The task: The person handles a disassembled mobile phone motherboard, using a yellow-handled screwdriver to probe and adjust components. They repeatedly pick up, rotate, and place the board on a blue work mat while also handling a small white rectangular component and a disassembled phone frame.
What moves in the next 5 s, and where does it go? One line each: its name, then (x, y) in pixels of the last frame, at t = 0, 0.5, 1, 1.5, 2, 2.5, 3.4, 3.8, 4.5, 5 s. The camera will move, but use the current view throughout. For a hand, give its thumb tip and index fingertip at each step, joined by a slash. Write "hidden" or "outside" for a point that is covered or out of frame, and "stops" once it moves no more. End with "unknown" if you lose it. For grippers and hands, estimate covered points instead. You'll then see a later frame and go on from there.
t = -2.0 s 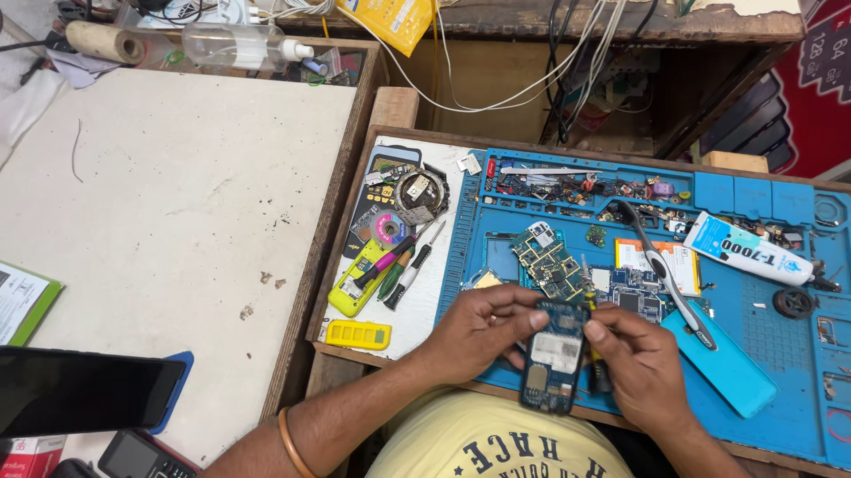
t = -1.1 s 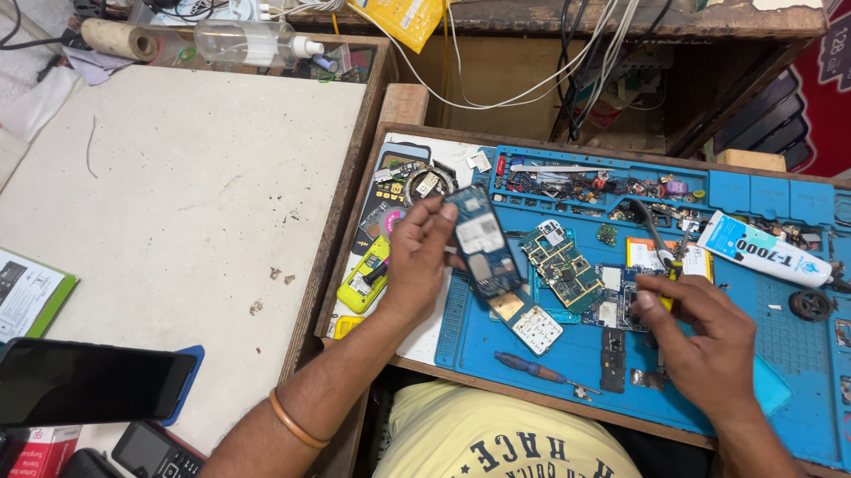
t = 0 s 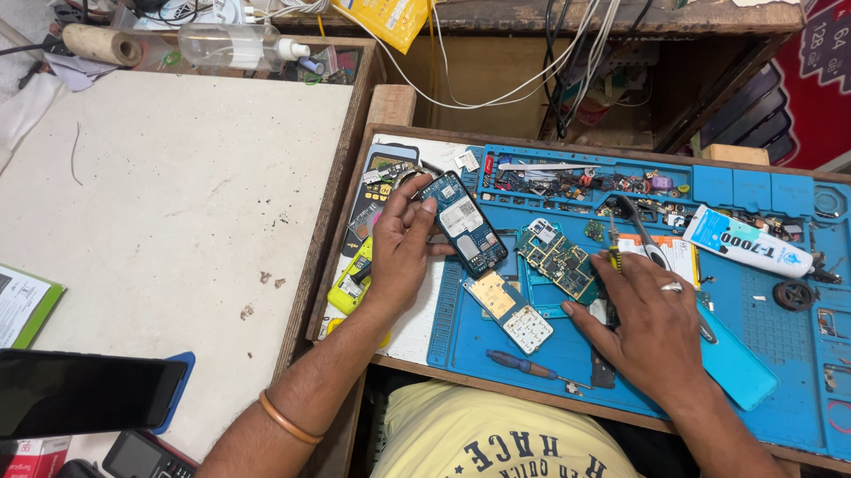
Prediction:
green phone motherboard: (556, 259) (603, 257) (619, 248) (621, 250) (589, 271) (589, 271) (597, 267) (603, 271) (604, 264) (616, 290)
black phone frame with white label: (463, 223) (456, 228) (448, 240) (463, 236) (456, 234) (451, 240) (467, 238) stops
yellow-handled screwdriver: (614, 259) (666, 257) (677, 277) (681, 259) (657, 279) (551, 305) (633, 307) (592, 328) (663, 262) (715, 293)
white and gold keypad circuit board: (509, 312) (509, 312) (509, 312) (509, 312) (509, 312) (509, 308) (531, 300) (544, 296) (517, 269) (523, 251)
left hand: (429, 204)/(431, 179) (425, 199)/(426, 174) (432, 203)/(433, 180) (438, 202)/(438, 175) (433, 202)/(432, 173) (438, 205)/(437, 177) (498, 278)/(487, 231) (542, 313)/(545, 260) (526, 298)/(511, 238) (536, 309)/(531, 244)
right hand: (570, 313)/(600, 264) (604, 301)/(641, 262) (627, 306)/(653, 272) (613, 309)/(654, 258) (613, 324)/(628, 288) (525, 359)/(536, 312) (604, 317)/(606, 295) (558, 354)/(567, 335) (609, 302)/(643, 257) (671, 293)/(695, 261)

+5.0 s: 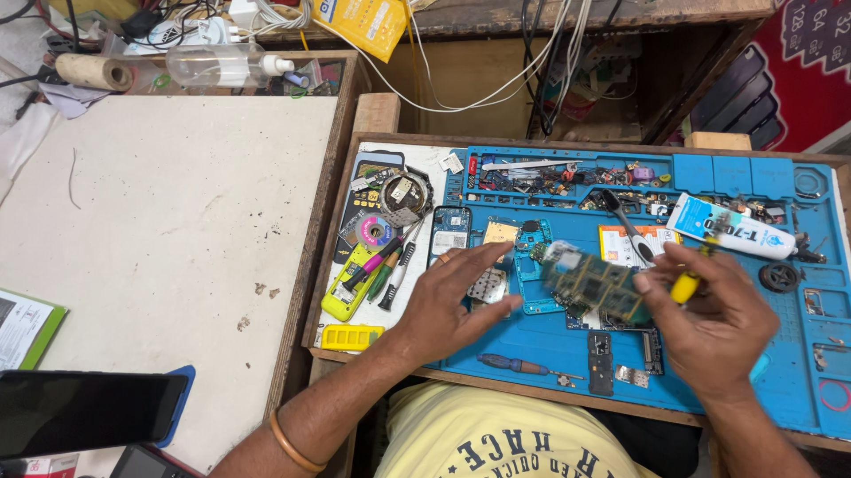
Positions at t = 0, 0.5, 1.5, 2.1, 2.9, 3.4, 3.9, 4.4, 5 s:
green phone motherboard: (593, 283) (541, 289) (524, 281) (536, 288) (510, 302) (503, 301) (529, 315) (545, 292) (545, 292)
yellow-handled screwdriver: (689, 280) (631, 282) (618, 282) (617, 295) (581, 339) (565, 340) (570, 323) (586, 336) (584, 326)
left hand: (518, 306)/(509, 243) (510, 316)/(512, 257) (502, 317)/(500, 249) (505, 326)/(499, 239) (489, 284)/(481, 234) (496, 307)/(491, 241) (517, 322)/(531, 264) (514, 312)/(520, 263) (513, 312)/(518, 265)
right hand: (647, 282)/(667, 249) (602, 291)/(603, 258) (581, 317)/(595, 253) (574, 333)/(591, 265) (544, 359)/(550, 323) (530, 363)/(539, 329) (551, 330)/(551, 313) (571, 304)/(566, 292) (579, 298)/(563, 291)

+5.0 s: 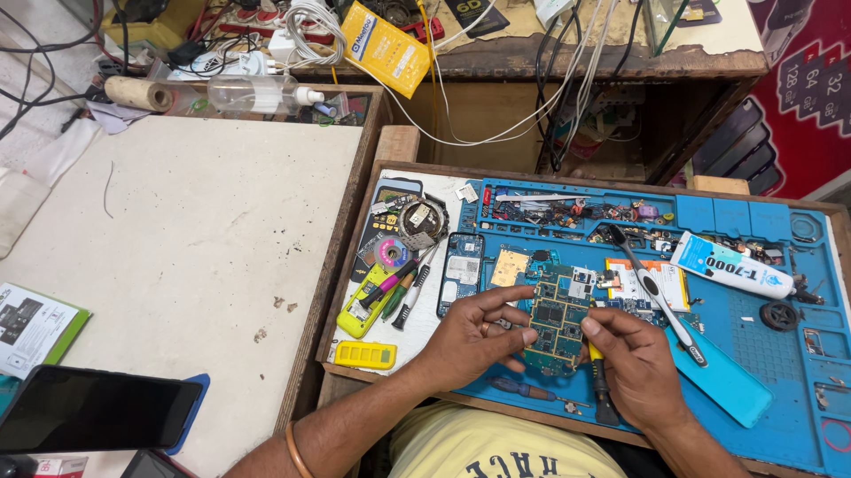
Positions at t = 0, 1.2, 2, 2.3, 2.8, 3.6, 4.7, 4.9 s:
green phone motherboard: (560, 319) (561, 315) (566, 314) (556, 326) (556, 331) stops
left hand: (529, 336)/(533, 291) (527, 336)/(534, 286) (524, 322)/(540, 312) (520, 317)/(533, 316) (519, 322)/(528, 322) (520, 324)/(527, 323) stops
right hand: (592, 328)/(576, 320) (588, 335)/(580, 322) (596, 328)/(581, 317) (585, 337)/(570, 326) (585, 339)/(571, 329) (580, 342)/(571, 329) stops

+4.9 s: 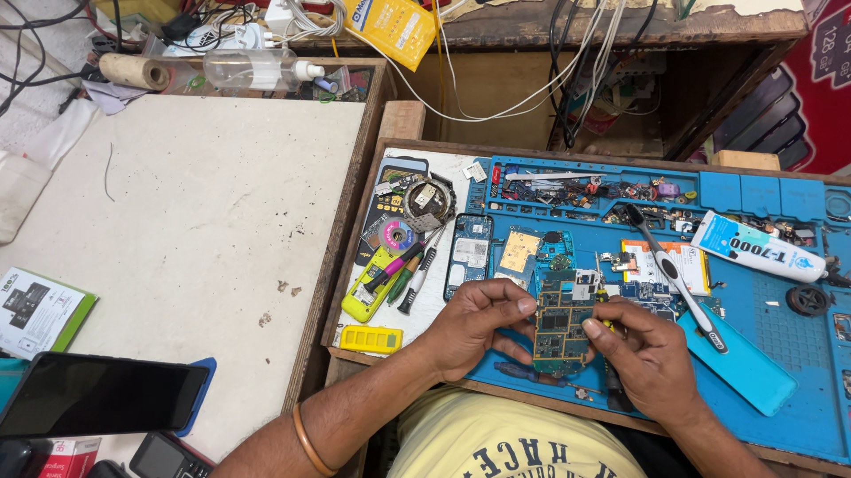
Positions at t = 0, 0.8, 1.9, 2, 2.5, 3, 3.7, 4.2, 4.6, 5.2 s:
green phone motherboard: (565, 323) (565, 313) (558, 301) (555, 294) (543, 295) (543, 289) (554, 268) (551, 270) (549, 272) (550, 278)
yellow-handled screwdriver: (609, 353) (611, 358) (607, 350) (603, 342) (582, 322) (585, 335) (597, 327) (599, 332) (601, 352) (605, 355)
left hand: (526, 303)/(534, 314) (538, 315)/(546, 310) (528, 305)/(536, 301) (528, 301)/(532, 295) (523, 309)/(529, 311) (522, 301)/(532, 294) (526, 311)/(529, 273) (526, 315)/(528, 272) (531, 319)/(526, 278) (532, 322)/(528, 279)
right hand: (591, 332)/(582, 316) (596, 324)/(587, 309) (599, 326)/(582, 314) (594, 329)/(580, 315) (573, 315)/(567, 313) (562, 341)/(565, 325) (584, 328)/(575, 312) (582, 334)/(573, 322) (594, 323)/(575, 319) (596, 322)/(580, 322)

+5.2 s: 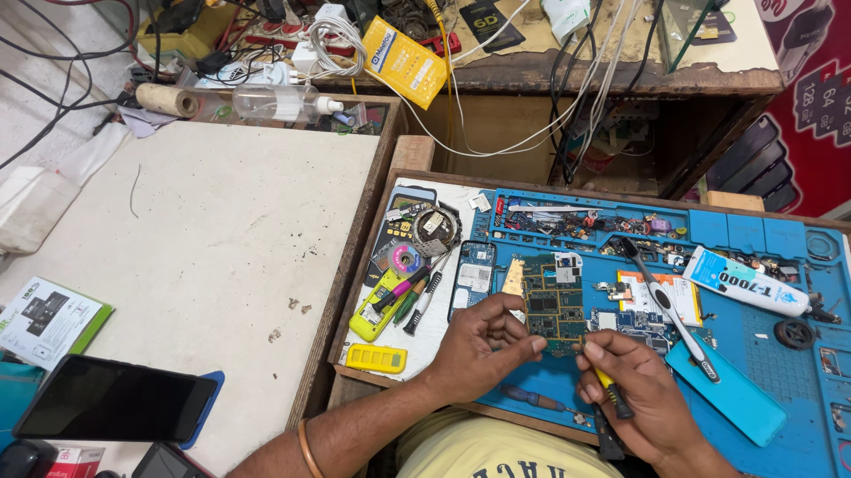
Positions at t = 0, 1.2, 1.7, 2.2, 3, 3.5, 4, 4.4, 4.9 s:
green phone motherboard: (553, 304) (509, 269) (515, 266) (508, 264) (508, 265) (508, 268) (510, 268) stops
yellow-handled screwdriver: (606, 382) (625, 367) (633, 426) (662, 398) (576, 382) (584, 381) (621, 365) (634, 355) (650, 358)
small black phone cover piece: hidden (603, 419) (606, 429) hidden hidden hidden (605, 357) (610, 354) (615, 359)
blue-handled screwdriver: (533, 398) (533, 398) (533, 398) (533, 398) (533, 398) (535, 374) (545, 375) stops
left hand: (535, 346)/(531, 304) (504, 307)/(497, 278) (507, 305)/(499, 278) (500, 304)/(493, 274) (500, 302)/(493, 275) (503, 305)/(494, 276) stops
right hand: (597, 349)/(582, 349) (607, 370)/(601, 340) (618, 448)/(598, 404) (627, 410)/(633, 393) (588, 408)/(571, 395) (590, 412)/(583, 400) (597, 371)/(596, 355) (604, 361)/(610, 342) (621, 361)/(623, 341)

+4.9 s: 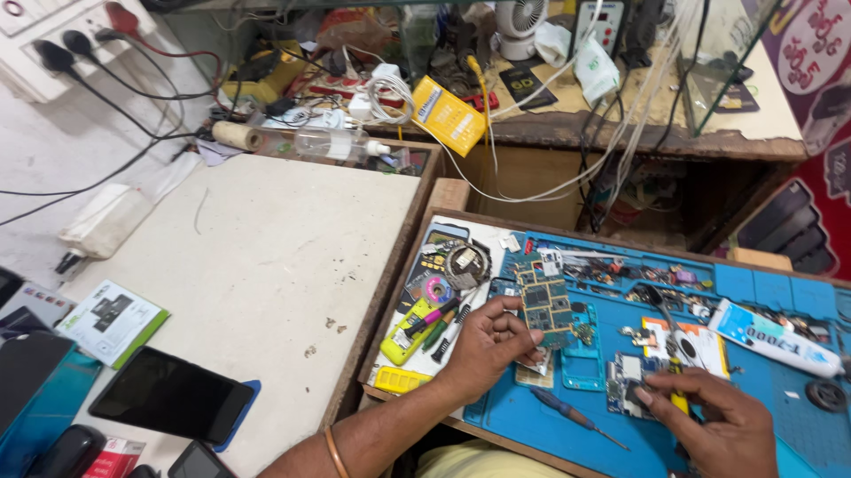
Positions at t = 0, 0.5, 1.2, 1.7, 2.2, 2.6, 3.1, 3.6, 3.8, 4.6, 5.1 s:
green phone motherboard: (544, 300) (551, 299) (562, 308) (587, 334) (586, 335) (582, 327) (571, 316) (567, 318) (567, 323) (567, 323) (613, 385)
yellow-handled screwdriver: (679, 400) (679, 416) (689, 419) (688, 420) (687, 417) (690, 411) (611, 377) (610, 376) (616, 371) (613, 385) (683, 407)
left hand: (535, 334)/(528, 307) (541, 336)/(538, 310) (550, 343)/(544, 315) (561, 367)/(563, 339) (562, 368)/(562, 336) (559, 359)/(558, 331) (553, 349)/(552, 325) (549, 351)/(546, 326) (550, 352)/(548, 324) (547, 352)/(548, 322) (568, 404)/(587, 364)
right hand: (649, 399)/(652, 380) (666, 385)/(647, 367) (675, 394)/(667, 390) (669, 390)/(657, 374) (669, 386)/(655, 369) (670, 383)/(659, 368) (601, 414)/(596, 388) (599, 411)/(595, 387) (604, 405)/(602, 388) (607, 420)/(598, 399) (677, 376)/(660, 371)

